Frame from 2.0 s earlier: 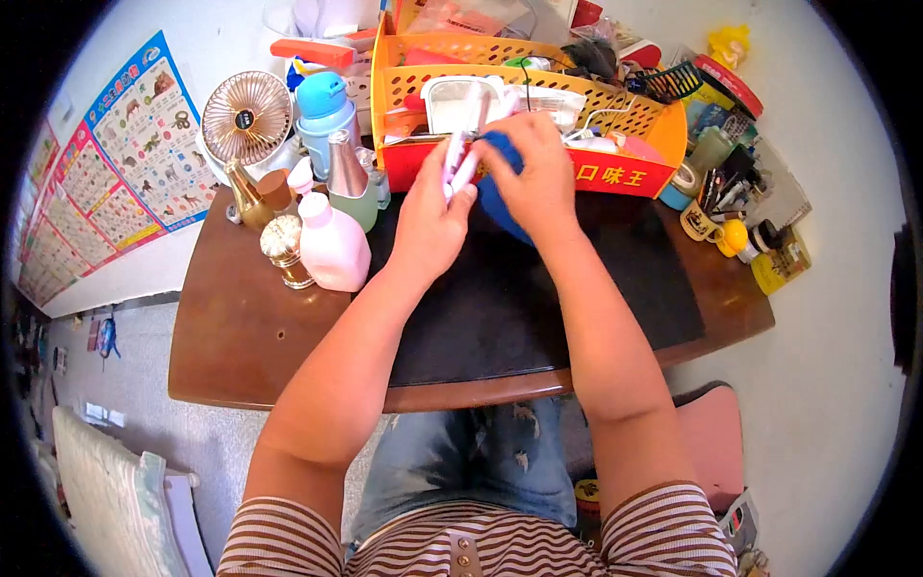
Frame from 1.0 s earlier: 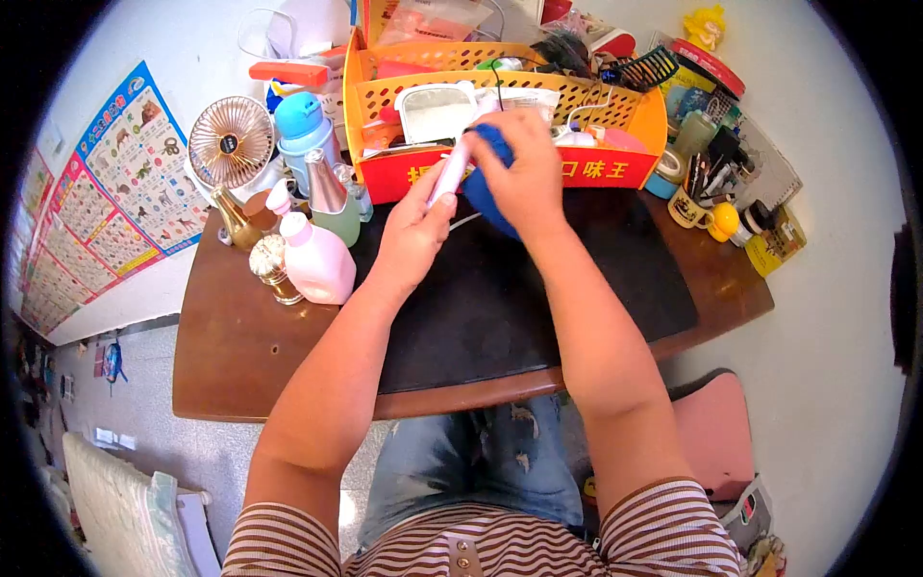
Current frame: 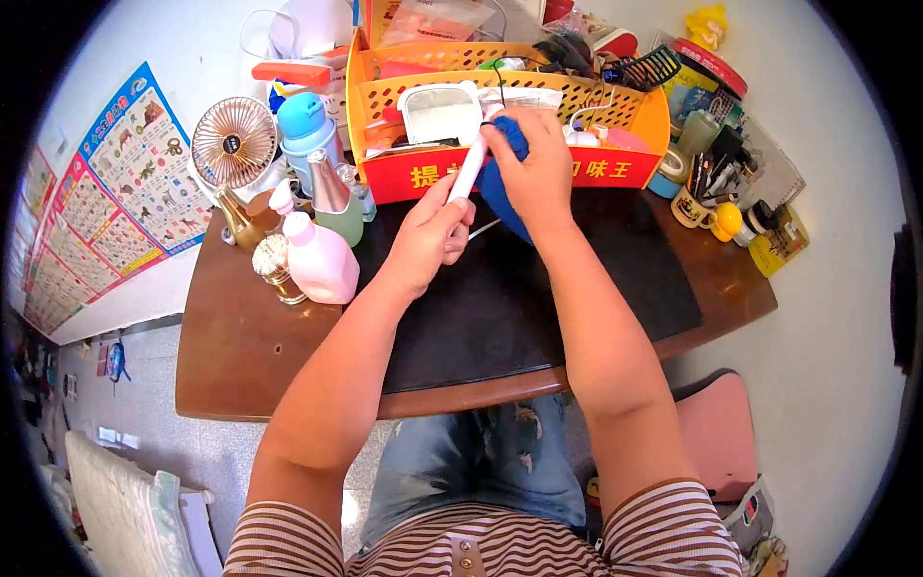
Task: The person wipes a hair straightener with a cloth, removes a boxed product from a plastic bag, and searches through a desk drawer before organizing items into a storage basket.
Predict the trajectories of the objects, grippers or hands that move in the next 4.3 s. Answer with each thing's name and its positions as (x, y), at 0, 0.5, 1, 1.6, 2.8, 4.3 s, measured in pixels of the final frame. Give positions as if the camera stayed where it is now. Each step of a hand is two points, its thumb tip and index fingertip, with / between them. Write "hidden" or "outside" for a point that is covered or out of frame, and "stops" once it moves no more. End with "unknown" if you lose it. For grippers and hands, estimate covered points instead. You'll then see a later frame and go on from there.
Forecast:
pink hair straightener: (470, 166) (450, 157) (426, 156) (427, 152) (448, 168) (462, 164)
blue cloth: (500, 180) (479, 188) (469, 201) (461, 203) (483, 188) (500, 180)
left hand: (463, 199)/(470, 174) (414, 164)/(454, 198) (402, 170)/(429, 182) (410, 166)/(431, 187) (457, 184)/(456, 207) (459, 186)/(462, 214)
right hand: (485, 133)/(498, 119) (452, 156)/(461, 139) (442, 175)/(447, 153) (436, 175)/(443, 155) (460, 150)/(483, 133) (481, 132)/(506, 122)

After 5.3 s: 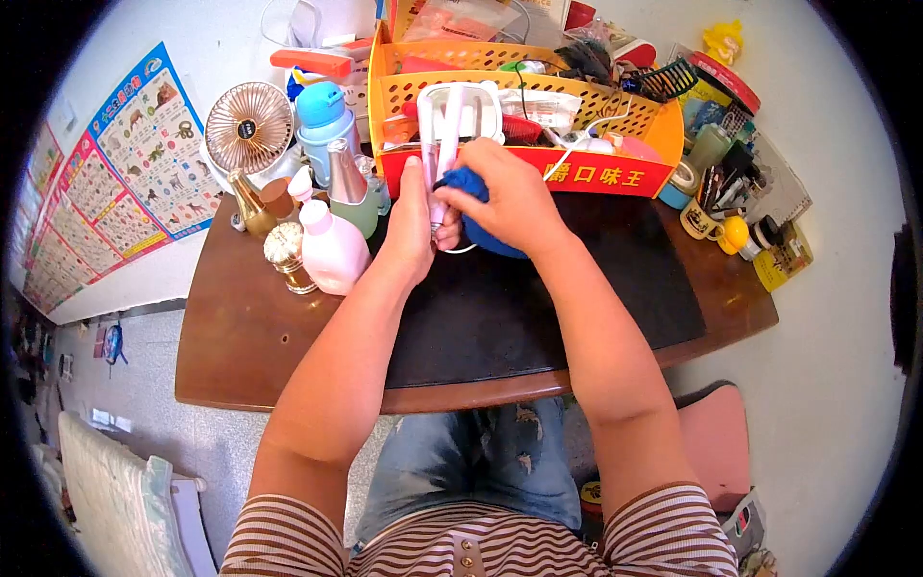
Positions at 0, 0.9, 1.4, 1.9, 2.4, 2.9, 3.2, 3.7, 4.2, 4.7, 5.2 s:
pink hair straightener: (438, 156) (464, 157) (463, 156) (450, 158) (441, 150) (448, 151) (460, 152) (468, 153) (462, 156) (459, 148) (414, 150)
blue cloth: (480, 212) (509, 191) (507, 190) (495, 200) (478, 213) (487, 211) (499, 197) (495, 203) (543, 175) (549, 187) (469, 199)
left hand: (413, 155)/(448, 197) (435, 158)/(467, 187) (440, 162)/(463, 190) (437, 161)/(453, 187) (420, 158)/(437, 189) (425, 156)/(453, 190) (434, 156)/(461, 202) (455, 164)/(465, 194) (447, 161)/(488, 171) (472, 171)/(459, 154) (453, 168)/(438, 163)
right hand: (444, 195)/(462, 166) (489, 140)/(520, 135) (484, 142)/(513, 136) (470, 149)/(499, 144) (442, 183)/(468, 163) (448, 176)/(471, 159) (471, 149)/(497, 140) (463, 160)/(494, 149) (551, 106)/(557, 116) (572, 106)/(542, 118) (470, 152)/(472, 136)

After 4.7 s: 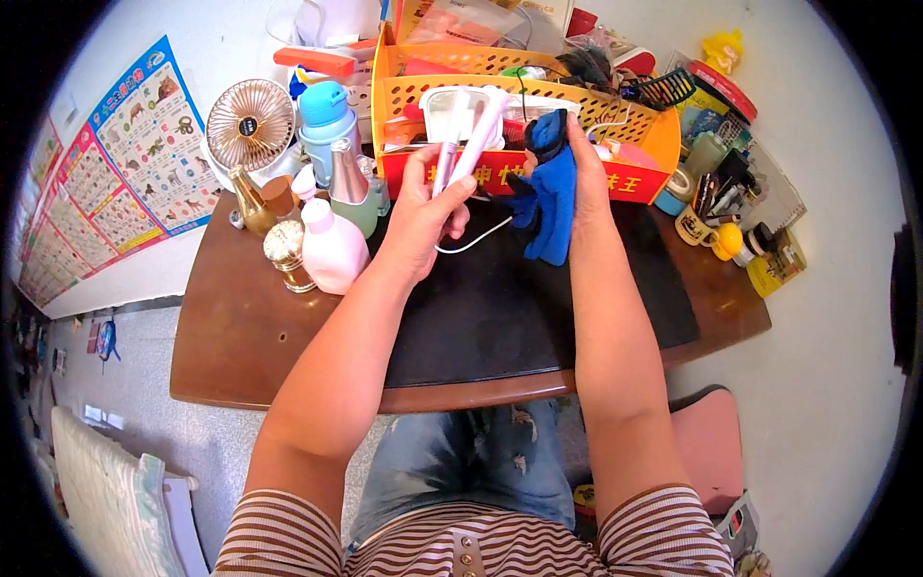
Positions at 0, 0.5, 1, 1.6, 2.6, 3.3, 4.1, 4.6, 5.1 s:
pink hair straightener: (461, 151) (416, 152) (406, 152) (491, 155) (460, 142) (458, 155) (488, 162) (482, 163) (462, 154)
blue cloth: (548, 192) (469, 202) (492, 192) (539, 148) (454, 178) (489, 167) (526, 162) (510, 161) (477, 178)
left hand: (473, 175)/(460, 157) (455, 171)/(439, 166) (440, 163)/(430, 163) (484, 187)/(491, 186) (442, 191)/(447, 172) (464, 204)/(465, 149) (473, 200)/(491, 167) (464, 179)/(486, 185) (438, 174)/(453, 186)
right hand: (573, 113)/(543, 124) (473, 156)/(473, 140) (480, 160)/(484, 146) (526, 127)/(574, 111) (447, 185)/(440, 161) (478, 157)/(489, 133) (526, 130)/(542, 113) (507, 137)/(521, 120) (462, 165)/(470, 141)

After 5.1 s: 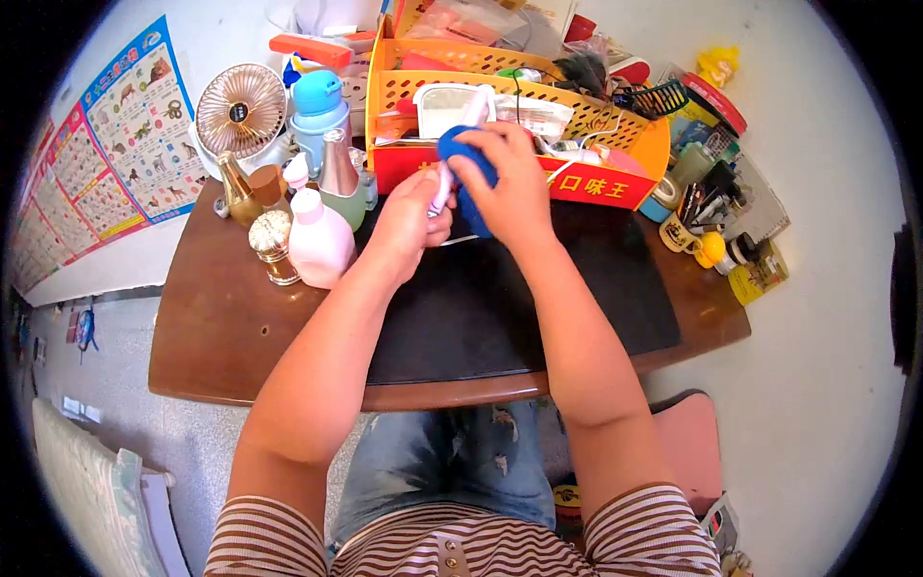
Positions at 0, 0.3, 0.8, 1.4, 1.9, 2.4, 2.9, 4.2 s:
pink hair straightener: (456, 151) (460, 164) (485, 163) (492, 162) (462, 157) (446, 136) (431, 122) (573, 124)
blue cloth: (470, 176) (489, 172) (517, 167) (522, 163) (484, 179) (459, 196) (593, 204) (617, 233)
left hand: (431, 170)/(446, 183) (446, 174)/(462, 184) (466, 185)/(477, 173) (468, 189)/(482, 170) (453, 173)/(460, 152) (429, 160)/(434, 149) (425, 147)/(440, 150) (464, 200)/(470, 190)
right hand: (456, 162)/(466, 139) (479, 151)/(489, 131) (514, 136)/(530, 122) (528, 130)/(544, 120) (480, 149)/(494, 131) (443, 177)/(453, 153) (584, 160)/(600, 156) (540, 132)/(560, 110)

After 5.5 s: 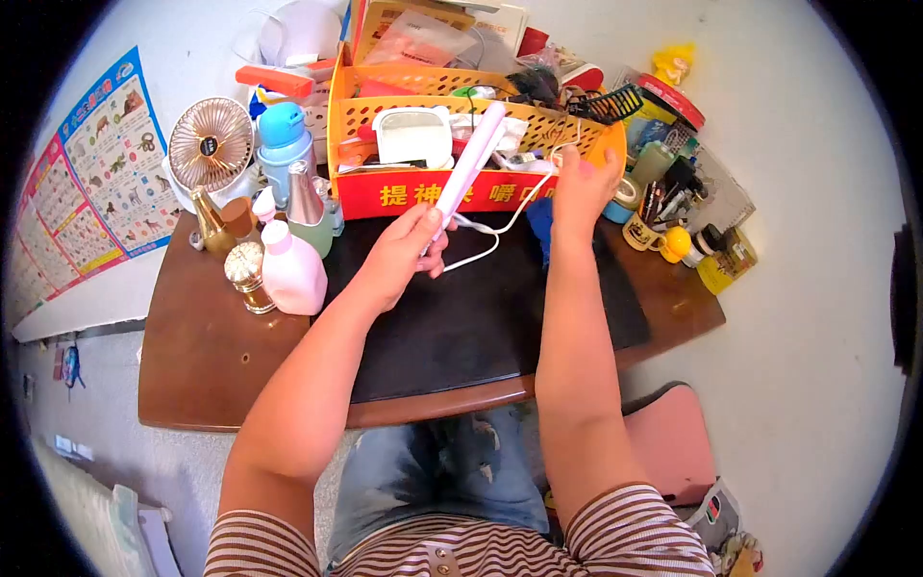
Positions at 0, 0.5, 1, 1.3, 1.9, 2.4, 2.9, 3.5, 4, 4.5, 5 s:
pink hair straightener: (469, 164) (430, 158) (439, 157) (475, 185) (470, 186) (465, 179) (463, 183) (461, 180) stops
dark green vented hairbrush: (610, 105) (610, 105) (610, 105) (605, 100) (596, 85) (603, 101) stops
left hand: (436, 208)/(452, 226) (413, 194)/(434, 212) (425, 205)/(427, 210) (442, 225)/(437, 223) (439, 225)/(435, 224) (435, 220)/(432, 224) (436, 220)/(432, 224) (434, 218)/(432, 223) stops
right hand: (577, 145)/(608, 145) (532, 151)/(525, 145) (532, 148)/(538, 131) (600, 128)/(601, 112) (625, 90)/(614, 83) (611, 131)/(611, 122) (539, 148)/(548, 147) (533, 131)/(535, 132) (531, 131)/(530, 130) (502, 160)/(504, 156) (514, 143)/(517, 145)

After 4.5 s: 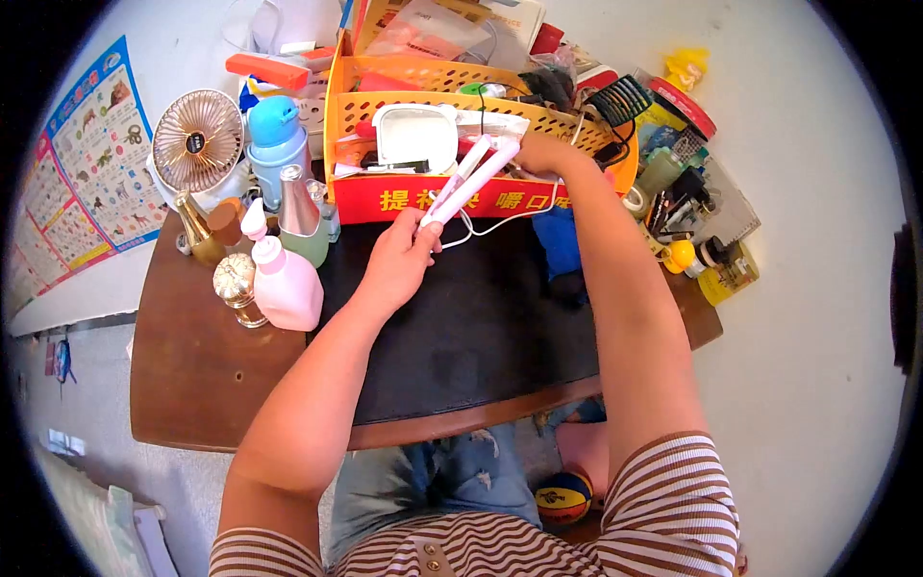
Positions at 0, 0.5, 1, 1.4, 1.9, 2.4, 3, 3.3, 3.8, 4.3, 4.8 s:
pink hair straightener: (467, 180) (469, 181) (465, 182) (465, 200) (503, 268) stops
left hand: (434, 223)/(433, 231) (436, 224)/(434, 232) (435, 224)/(433, 233) (438, 237)/(430, 230) (423, 263)/(424, 242) (517, 156)/(532, 137) (508, 168)/(510, 154) (508, 173)/(508, 171) (527, 175)/(514, 158) (559, 190)/(513, 178) (508, 195)/(520, 169)
right hand: (509, 162)/(510, 157) (522, 144)/(524, 146) (534, 144)/(536, 143) (521, 137)/(517, 141) (524, 165)/(522, 168) (542, 169)/(531, 160) (559, 144)/(555, 141) (561, 147)/(557, 142) (551, 136)/(544, 135) stops

